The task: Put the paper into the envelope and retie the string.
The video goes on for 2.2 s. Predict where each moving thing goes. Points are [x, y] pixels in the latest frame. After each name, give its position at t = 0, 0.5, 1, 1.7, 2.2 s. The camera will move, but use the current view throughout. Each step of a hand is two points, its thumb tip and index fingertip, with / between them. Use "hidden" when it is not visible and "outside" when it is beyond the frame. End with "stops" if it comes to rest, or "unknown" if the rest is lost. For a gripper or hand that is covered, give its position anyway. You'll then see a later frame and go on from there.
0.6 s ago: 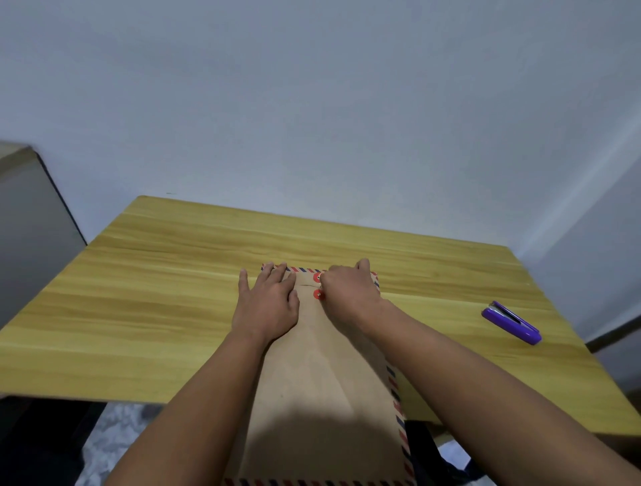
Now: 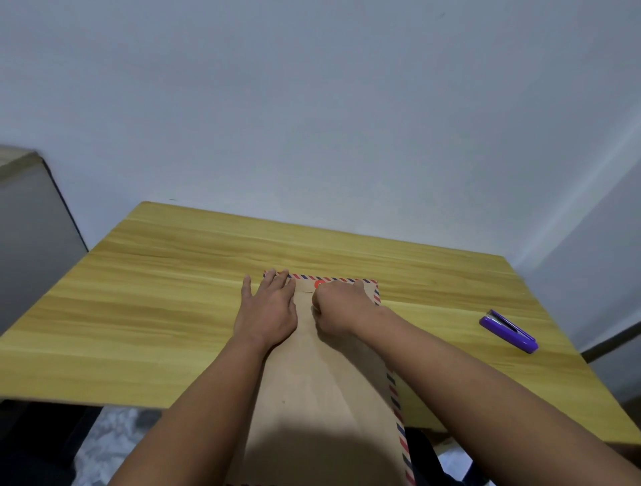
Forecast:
right hand: [325, 308]/[330, 316] [317, 271]/[320, 280] [335, 286]/[338, 298] [321, 301]/[322, 312] [323, 282]/[321, 288]

